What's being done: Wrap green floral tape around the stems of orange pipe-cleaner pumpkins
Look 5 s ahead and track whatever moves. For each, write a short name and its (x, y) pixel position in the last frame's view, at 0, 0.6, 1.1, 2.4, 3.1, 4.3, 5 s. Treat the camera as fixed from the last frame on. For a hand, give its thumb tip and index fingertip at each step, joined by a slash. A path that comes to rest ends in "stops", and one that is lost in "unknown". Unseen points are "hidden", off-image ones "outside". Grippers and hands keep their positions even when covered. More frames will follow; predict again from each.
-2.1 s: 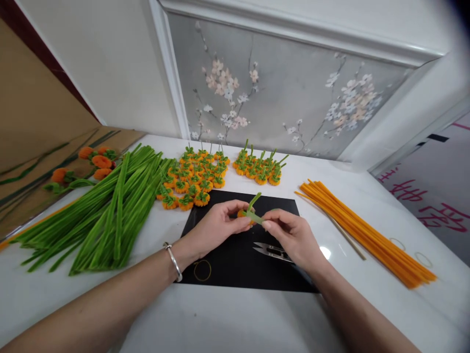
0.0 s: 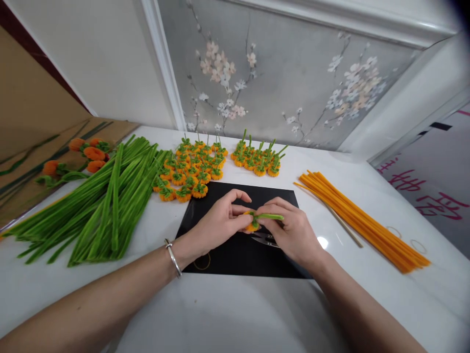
orange pipe-cleaner pumpkin with green stem: (250, 223) (249, 217) (248, 230) (247, 221) (255, 221) (251, 223) (255, 235)
left hand: (256, 218)/(252, 204) (254, 227)/(261, 224) (254, 217)/(256, 219) (265, 234)/(257, 222) (264, 214)/(261, 216) (261, 219)/(257, 219) (259, 231)/(259, 230)
right hand: (263, 214)/(254, 219) (265, 220)/(260, 227) (263, 225)/(256, 231) (265, 220)/(256, 222) (267, 216)/(263, 219) (260, 219)/(262, 220) (262, 225)/(261, 222)

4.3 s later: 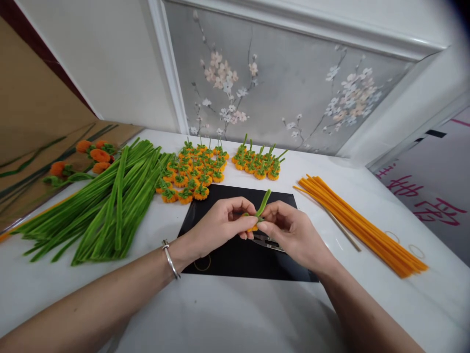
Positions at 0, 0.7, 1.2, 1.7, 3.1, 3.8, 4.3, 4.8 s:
orange pipe-cleaner pumpkin with green stem: (252, 225) (255, 236) (256, 227) (258, 225) (249, 222) (248, 234) stops
left hand: (262, 220)/(258, 220) (259, 232)/(259, 232) (269, 242)/(262, 215) (265, 217)/(264, 211) (265, 232)/(264, 224) (266, 231)/(257, 236) (257, 228)/(251, 232) (253, 229)/(252, 235)
right hand: (260, 221)/(262, 222) (262, 226)/(262, 224) (266, 218)/(268, 224) (269, 216)/(268, 221) (264, 217)/(267, 227) (260, 222)/(266, 231) (260, 221)/(261, 223) (259, 222)/(260, 232)

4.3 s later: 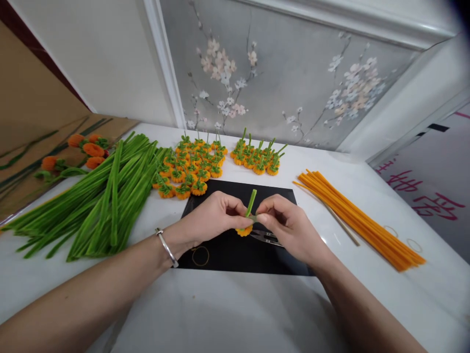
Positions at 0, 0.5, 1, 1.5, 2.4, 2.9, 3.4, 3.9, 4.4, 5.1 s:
orange pipe-cleaner pumpkin with green stem: (244, 227) (243, 228) (245, 233) (244, 231) (233, 217) (235, 233) (238, 232) (243, 225) stops
left hand: (255, 223)/(249, 227) (251, 224)/(250, 231) (257, 226)/(252, 234) (262, 225)/(254, 231) (248, 210)/(241, 216) (254, 227)/(245, 233) (254, 227)/(247, 235) (258, 218)/(254, 222) (259, 219)/(249, 225) (256, 220)/(248, 225)
right hand: (258, 216)/(259, 218) (257, 218)/(258, 228) (256, 214)/(258, 223) (256, 214)/(255, 219) (300, 205)/(295, 197) (247, 224)/(247, 215) (252, 224)/(248, 217) (257, 213)/(257, 222) (259, 213)/(258, 205) (259, 214)/(257, 207)

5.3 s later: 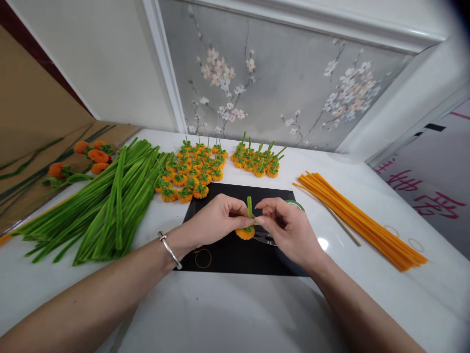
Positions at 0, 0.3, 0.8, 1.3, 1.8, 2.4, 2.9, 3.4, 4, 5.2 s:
orange pipe-cleaner pumpkin with green stem: (245, 231) (248, 234) (247, 227) (248, 218) (251, 219) (243, 214) (246, 233) (244, 222) (243, 217) (251, 232)
metal thread snips: (270, 240) (270, 240) (270, 240) (270, 240) (270, 240) (270, 240) (270, 240) (270, 240) (274, 245) (278, 271)
left hand: (257, 222)/(251, 229) (259, 223)/(251, 231) (258, 211)/(247, 226) (264, 227)/(261, 217) (257, 215)/(262, 215) (256, 222)/(254, 225) (259, 230)/(251, 231) (255, 215)/(247, 221) (255, 208)/(243, 216) (259, 226)/(258, 231)
right hand: (259, 218)/(257, 211) (256, 221)/(259, 216) (258, 217)/(259, 214) (260, 211)/(262, 217) (261, 209)/(264, 216) (255, 216)/(261, 223) (255, 219)/(258, 222) (268, 208)/(266, 207) (274, 248)/(279, 248) (257, 220)/(259, 221)

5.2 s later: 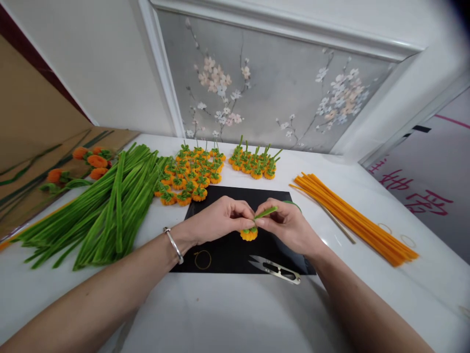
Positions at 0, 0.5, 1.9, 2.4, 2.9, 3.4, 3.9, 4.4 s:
orange pipe-cleaner pumpkin with green stem: (249, 232) (249, 223) (252, 220) (250, 217) (243, 215) (244, 215) (248, 227) (248, 231)
left hand: (256, 226)/(256, 231) (263, 225)/(258, 212) (265, 237)/(262, 207) (254, 203)/(256, 203) (258, 219)/(258, 212) (256, 221)/(259, 214) (256, 222)/(257, 228) (261, 230)/(263, 224)
right hand: (255, 221)/(257, 221) (257, 213)/(259, 217) (263, 209)/(269, 220) (262, 209)/(269, 220) (259, 211)/(265, 221) (260, 214)/(260, 220) (258, 216)/(262, 224) (261, 217)/(258, 221)

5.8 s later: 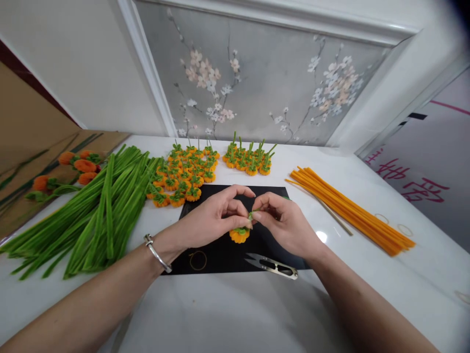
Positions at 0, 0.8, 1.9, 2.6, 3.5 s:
orange pipe-cleaner pumpkin with green stem: (239, 233) (236, 229) (237, 224) (238, 224) (231, 226)
left hand: (252, 220)/(255, 200) (257, 216)/(244, 218) (250, 212)/(245, 219) (253, 208)/(249, 218) (251, 212)/(244, 218)
right hand: (255, 214)/(253, 214) (258, 211)/(252, 191) (257, 210)/(249, 190) (259, 205)/(248, 205) (264, 205)/(253, 191)

